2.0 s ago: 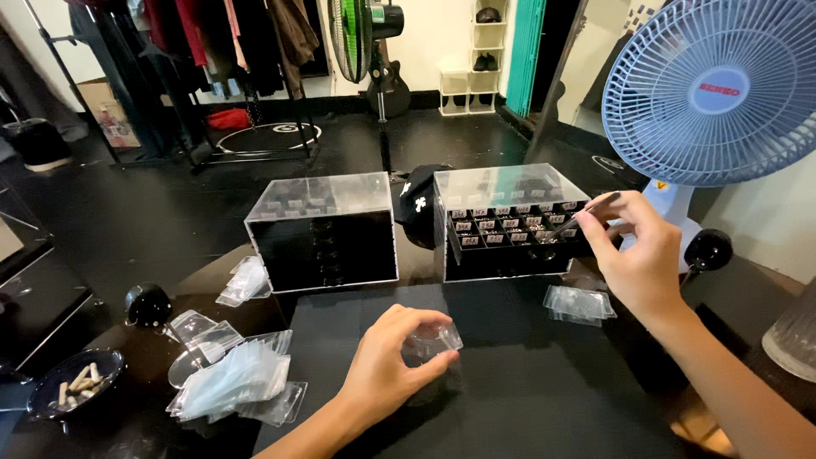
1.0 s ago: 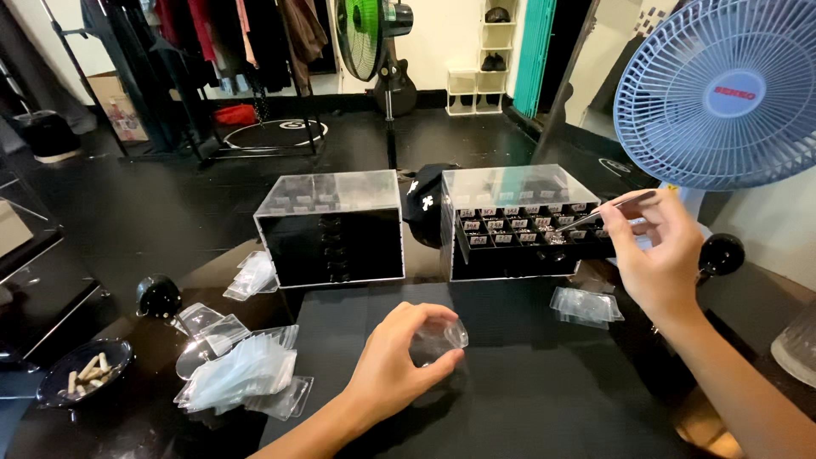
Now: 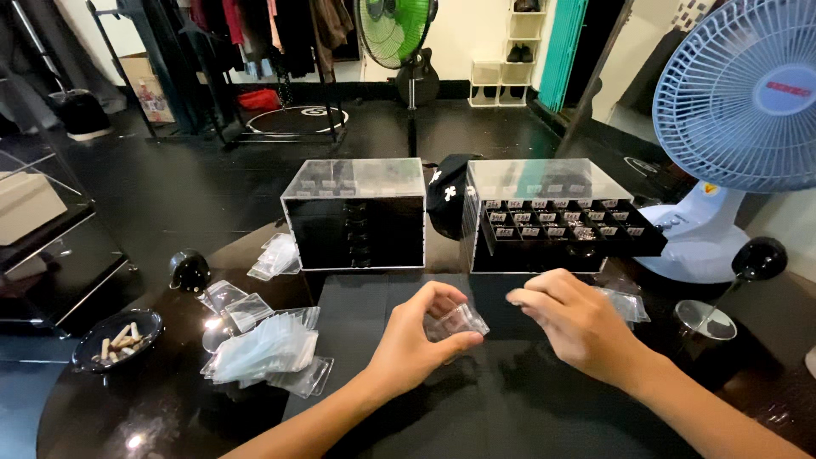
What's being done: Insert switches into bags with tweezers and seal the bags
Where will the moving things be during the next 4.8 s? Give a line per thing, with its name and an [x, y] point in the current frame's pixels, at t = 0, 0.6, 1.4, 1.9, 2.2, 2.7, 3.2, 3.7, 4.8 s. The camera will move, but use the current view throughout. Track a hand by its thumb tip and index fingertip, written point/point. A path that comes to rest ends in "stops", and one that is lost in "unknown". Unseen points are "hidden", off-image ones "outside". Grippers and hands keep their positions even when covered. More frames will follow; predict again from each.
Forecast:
small clear zip bag: [456, 324] [471, 333] [490, 355] [492, 358] [486, 340] [486, 347] [482, 349] [512, 334] [616, 301]
left hand: [479, 338]/[464, 305] [492, 347]/[479, 337] [493, 335]/[486, 342] [489, 331]/[482, 342] [491, 332]/[488, 329] [488, 327]/[484, 333] [482, 324]/[481, 337] [484, 336]/[488, 348] [504, 410]/[497, 381]
right hand: [530, 309]/[513, 299] [504, 321]/[491, 315] [495, 332]/[494, 337] [495, 331]/[496, 342] [499, 325]/[500, 335] [498, 326]/[499, 335] [492, 329]/[491, 332] [511, 309]/[512, 317] [521, 328]/[522, 321]

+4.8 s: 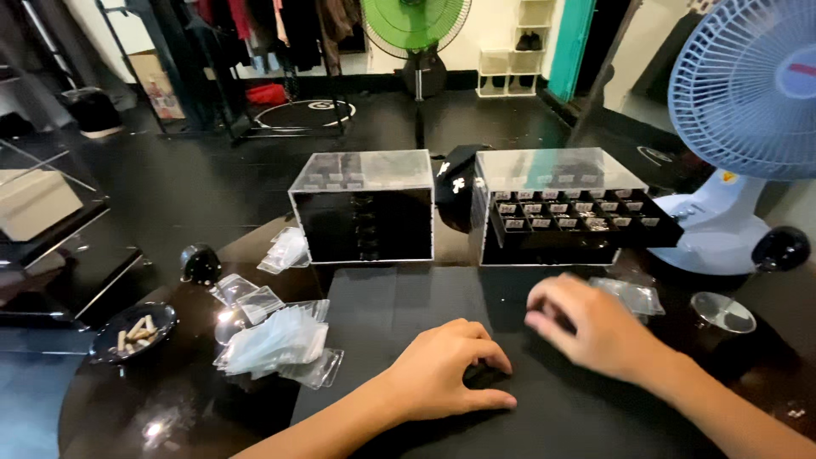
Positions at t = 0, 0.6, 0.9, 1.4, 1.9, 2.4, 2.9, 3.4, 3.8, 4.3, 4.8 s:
small clear zip bag: [260, 303] [320, 295] [356, 290] [430, 279] [509, 325] [493, 336] [488, 355] [498, 362] [502, 365] [502, 361] [490, 348]
left hand: [513, 405]/[507, 376] [268, 287]/[282, 284] [264, 292]/[276, 295] [423, 269]/[440, 253] [489, 324]/[506, 311] [500, 333]/[506, 313] [486, 330]/[500, 333] [501, 339]/[503, 341] [501, 343]/[498, 345] [508, 352]/[513, 343] [499, 340]/[505, 310]
right hand: [531, 322]/[532, 316] [516, 343]/[521, 343] [516, 340]/[519, 341] [515, 337]/[514, 335] [495, 350]/[511, 334] [510, 341]/[515, 351] [504, 343]/[503, 355] [507, 341]/[508, 356] [509, 334]/[513, 355] [513, 339]/[513, 352] [503, 345]/[502, 338]

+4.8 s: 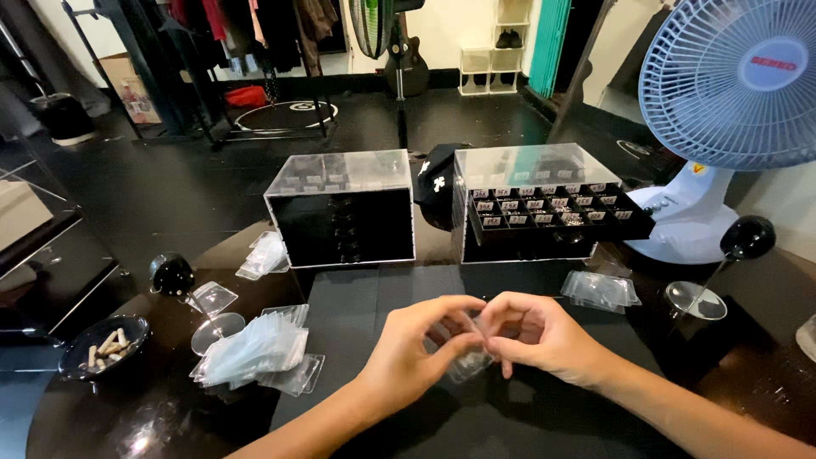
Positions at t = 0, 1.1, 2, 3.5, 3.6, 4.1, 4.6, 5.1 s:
metal tweezers: [525, 297] [525, 297] [525, 297] [504, 285] [526, 265] [623, 205] [616, 205] [616, 204]
small clear zip bag: [467, 349] [470, 351] [470, 362] [448, 331] [451, 333] [458, 339] stops
left hand: [480, 340]/[485, 309] [469, 332]/[483, 331] [474, 350]/[477, 345] [468, 341]/[461, 310] [470, 342]/[462, 311] [476, 350]/[470, 319] stops
right hand: [484, 344]/[483, 337] [484, 338]/[481, 349] [477, 347]/[486, 355] [518, 296]/[518, 301] [530, 292]/[534, 284] [615, 209]/[609, 210] stops

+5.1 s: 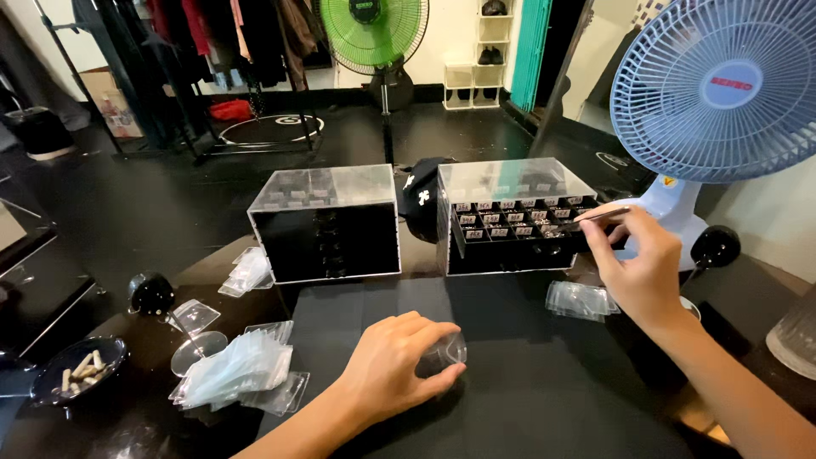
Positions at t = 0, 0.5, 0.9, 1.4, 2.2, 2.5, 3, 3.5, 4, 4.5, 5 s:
metal tweezers: [592, 217] [605, 212] [534, 265] [500, 292] [532, 276] [492, 300] [521, 300] stops
small clear zip bag: [444, 353] [440, 348] [439, 344] [439, 343] [433, 338] [428, 340] [436, 341] [461, 349] [466, 350] [462, 361] [466, 344]
tiny switch: hidden [551, 228] [484, 295] [458, 332] hidden hidden hidden hidden hidden hidden hidden
left hand: [460, 365]/[455, 334] [459, 363]/[455, 332] [463, 361]/[456, 329] [463, 359]/[459, 329] [464, 358]/[448, 326] [448, 344]/[426, 333] [437, 319]/[434, 329] [459, 349]/[448, 356] [458, 350]/[457, 358] [456, 349]/[453, 355] [455, 337]/[455, 342]
right hand: [588, 222]/[585, 225] [602, 213]/[597, 215] [532, 273]/[530, 271] [504, 293]/[498, 296] [528, 284]/[516, 282] [499, 308]/[486, 296] [488, 309]/[479, 304] [466, 342]/[468, 348] [466, 344]/[470, 353] [465, 346]/[471, 352] [479, 327]/[477, 331]

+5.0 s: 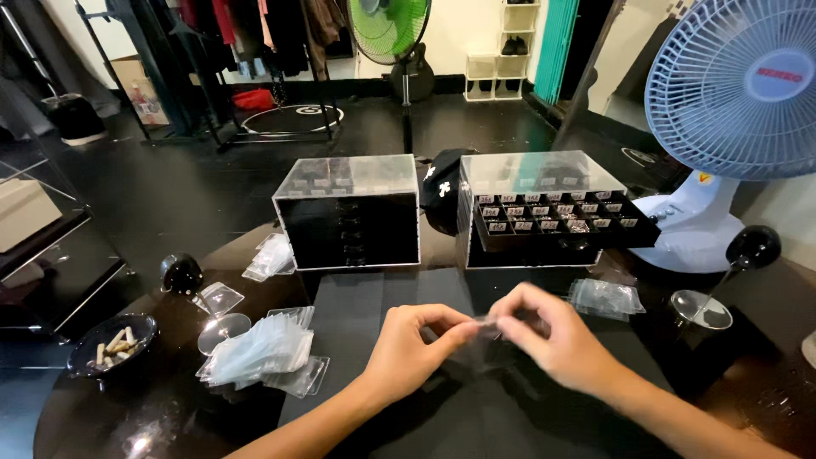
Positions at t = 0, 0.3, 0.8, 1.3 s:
small clear zip bag: [487, 337] [559, 320] [595, 296] [627, 300]
left hand: [475, 329]/[475, 334] [459, 330]/[466, 332] [455, 338]/[460, 340] [263, 335]/[274, 306]
right hand: [500, 321]/[497, 324] [553, 298]/[550, 302] [595, 281]/[598, 285] [529, 307]/[520, 302]

